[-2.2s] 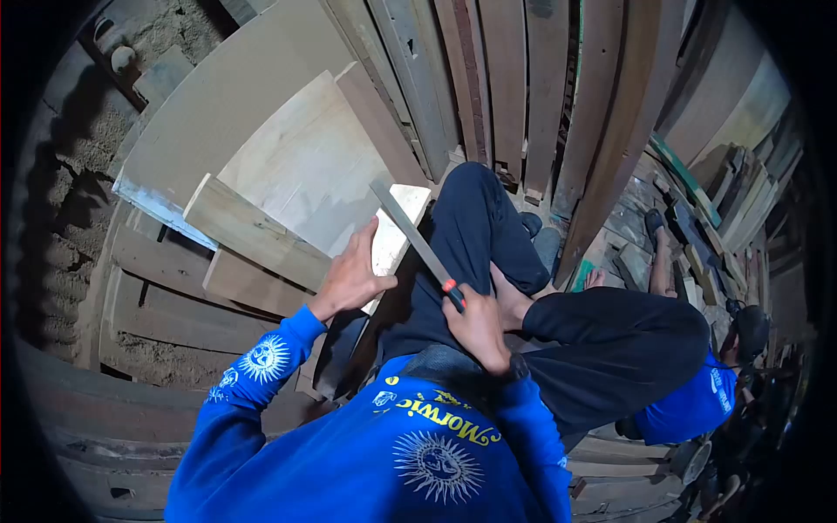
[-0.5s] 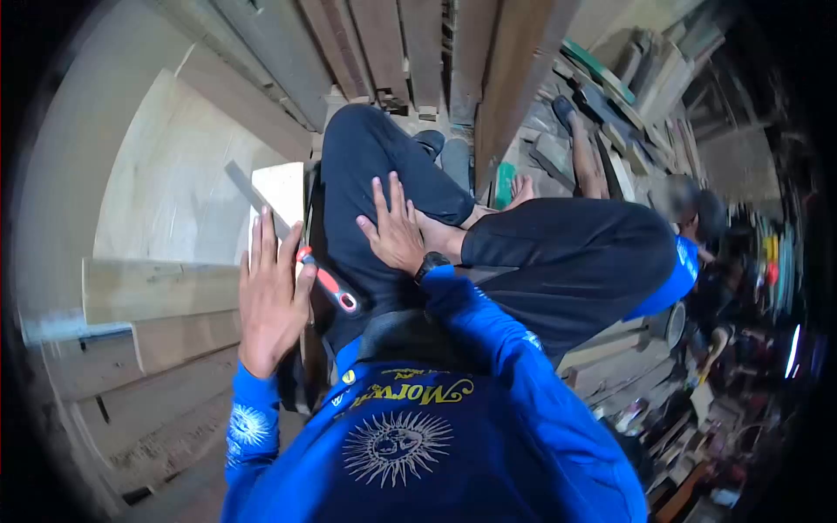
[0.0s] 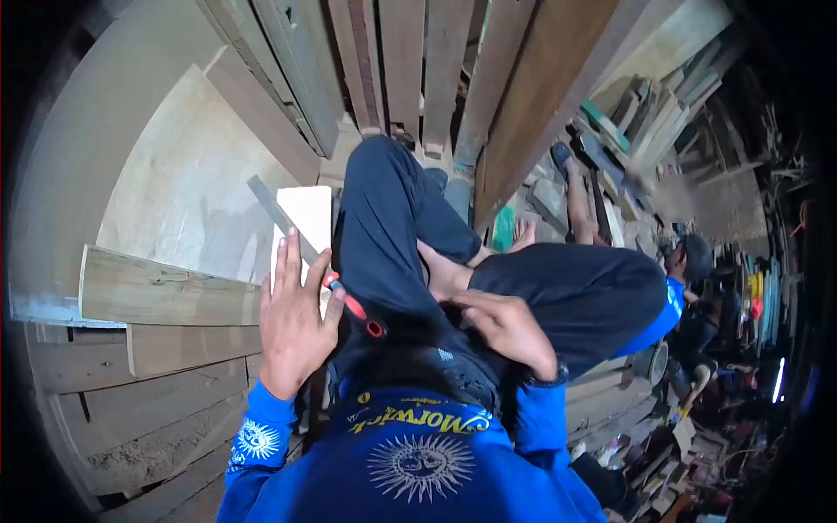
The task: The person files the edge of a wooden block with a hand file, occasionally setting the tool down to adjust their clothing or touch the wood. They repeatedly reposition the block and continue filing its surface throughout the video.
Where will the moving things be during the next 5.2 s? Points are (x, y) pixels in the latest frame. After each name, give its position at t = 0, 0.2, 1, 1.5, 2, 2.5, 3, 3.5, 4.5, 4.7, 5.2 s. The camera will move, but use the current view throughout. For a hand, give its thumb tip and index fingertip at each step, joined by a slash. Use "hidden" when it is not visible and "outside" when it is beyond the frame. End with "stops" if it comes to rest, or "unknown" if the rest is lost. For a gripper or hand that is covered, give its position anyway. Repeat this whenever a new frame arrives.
metal hand file with red and black handle: (314, 261) (313, 261) (315, 261) (316, 263) (317, 265) (319, 264) (313, 262) (309, 256) (365, 277) (329, 255) (338, 267)
pale wooden block: (303, 241) (303, 241) (310, 227) (311, 232) (311, 237) (311, 237) (303, 246) (302, 253) (308, 264) stops
left hand: (340, 283)/(320, 250) (340, 287)/(322, 251) (343, 283)/(322, 250) (339, 291)/(326, 252) (343, 287)/(323, 250) (341, 291)/(327, 249) (345, 289)/(324, 248) (340, 295)/(296, 231) (323, 302)/(269, 234) stops
right hand: (473, 308)/(465, 285) (760, 283)/(779, 224) (563, 310)/(555, 288) (450, 285)/(463, 261) (499, 278)/(520, 260) (507, 315)/(506, 312) (485, 315)/(486, 318) (329, 295)/(336, 285) (395, 317)/(397, 305) (365, 296)/(367, 282) (375, 313)/(372, 293)

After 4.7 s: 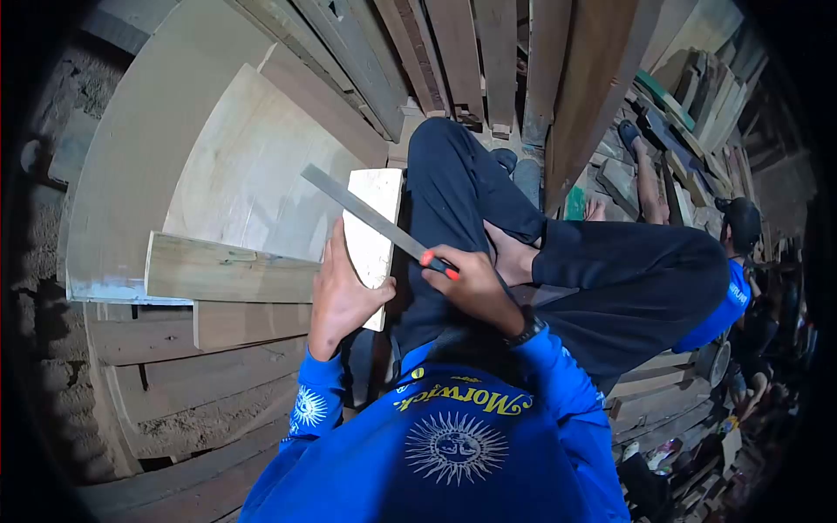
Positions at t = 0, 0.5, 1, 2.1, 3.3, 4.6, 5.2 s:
metal hand file with red and black handle: (392, 233) (401, 245) (427, 257) (439, 257) (437, 259) (381, 244) (385, 247)
pale wooden block: (373, 242) (372, 244) (370, 239) (368, 237) (370, 238) (367, 222) (367, 224)
left hand: (387, 279)/(336, 214) (387, 274)/(336, 214) (392, 266)/(333, 215) (391, 264)/(334, 215) (392, 264)/(333, 216) (406, 261)/(386, 220) (404, 259)/(388, 221)
right hand: (427, 273)/(430, 259) (436, 290)/(435, 270) (459, 302)/(458, 279) (476, 303)/(472, 287) (475, 305)/(468, 281) (434, 296)/(426, 256) (418, 314)/(397, 291)

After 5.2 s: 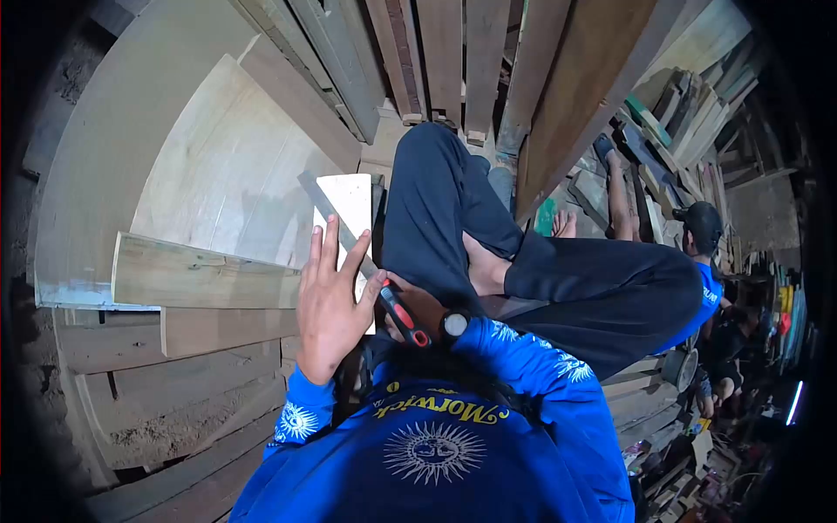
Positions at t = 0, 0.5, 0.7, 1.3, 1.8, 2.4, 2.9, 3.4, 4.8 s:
right hand: (389, 324)/(369, 301) (439, 159)/(454, 124) (382, 306)/(369, 273) (497, 197)/(511, 164) (425, 248)/(421, 220) (419, 221)/(425, 186) (424, 225)/(435, 184) (426, 225)/(436, 197) (427, 223)/(436, 188)

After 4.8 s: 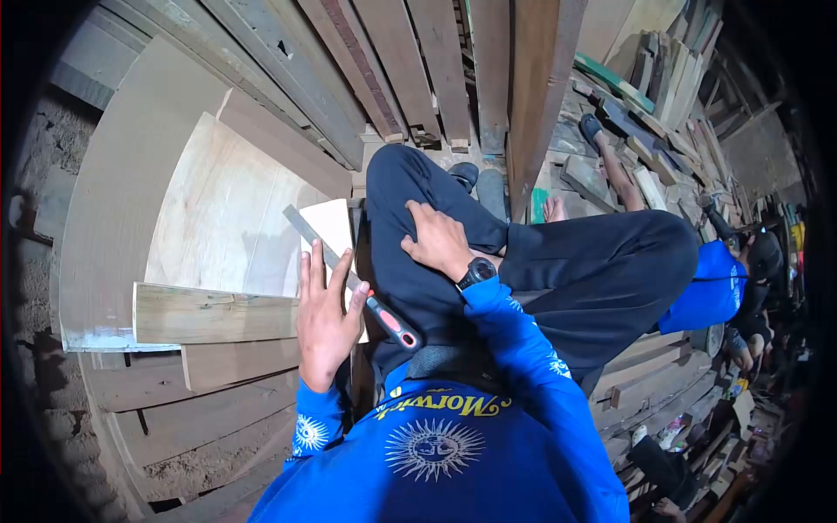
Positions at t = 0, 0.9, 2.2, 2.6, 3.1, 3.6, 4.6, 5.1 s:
metal hand file with red and black handle: (349, 278) (353, 279) (352, 278) (357, 278) (359, 268) (362, 266) (388, 266) (366, 260)
left hand: (366, 282)/(346, 249) (364, 280)/(347, 248) (360, 277)/(346, 247) (375, 292)/(304, 242) (354, 291)/(297, 243) (361, 299)/(301, 247) (354, 286)/(295, 248) (374, 287)/(295, 240)
right hand: (408, 234)/(411, 200) (427, 253)/(443, 268) (373, 314)/(381, 285) (392, 309)/(404, 306) (402, 305)/(399, 290) (406, 299)/(397, 283) (423, 298)/(424, 289) (399, 317)/(393, 275)

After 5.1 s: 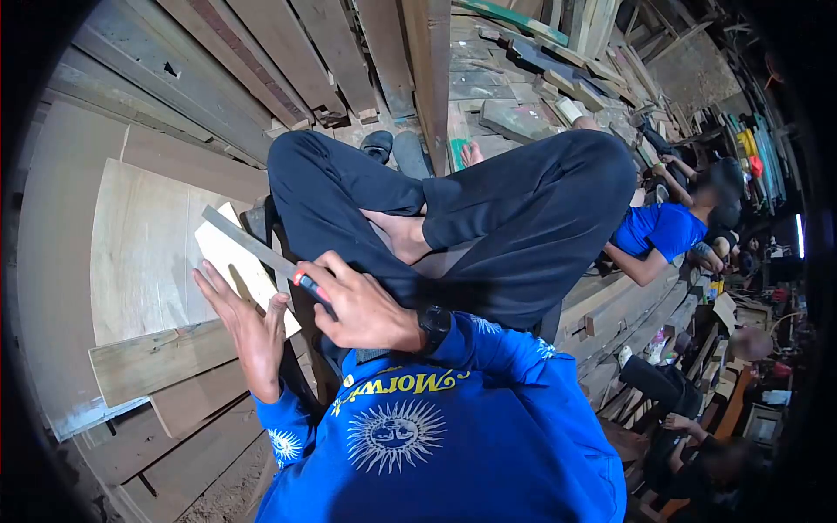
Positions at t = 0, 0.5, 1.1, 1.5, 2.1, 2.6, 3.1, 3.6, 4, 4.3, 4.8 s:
metal hand file with red and black handle: (272, 259) (256, 283) stops
pale wooden block: (241, 265) (231, 267) (231, 259) (229, 257) stops
left hand: (287, 284)/(201, 259) (285, 286)/(250, 247) (276, 288)/(257, 251) stops
right hand: (321, 307)/(302, 266) (299, 336)/(279, 280) (313, 206)/(303, 193) (300, 155)/(308, 131) (299, 149)/(314, 137) (293, 174)/(299, 151) (469, 221)/(461, 173) (432, 298)/(419, 273) (495, 235)/(437, 249) (510, 228)/(442, 233) (460, 266)/(455, 237)

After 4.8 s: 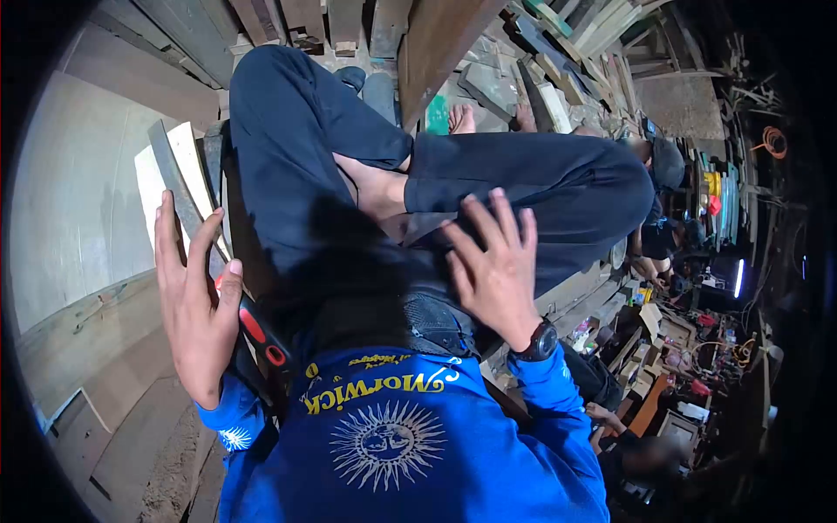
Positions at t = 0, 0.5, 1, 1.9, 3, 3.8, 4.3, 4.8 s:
pale wooden block: (175, 201) (176, 199) (176, 198) (177, 194) (193, 249) stops
left hand: (233, 258)/(214, 209) (228, 260)/(214, 209) (227, 262)/(214, 208) (234, 254)/(211, 207) (156, 287)/(147, 232) unknown
right hand: (462, 250)/(461, 215) (497, 265)/(497, 242) (499, 269)/(498, 252) (489, 268)/(490, 257) (238, 310)/(237, 295) (242, 310)/(236, 284) (242, 309)/(242, 284) (241, 307)/(244, 290)

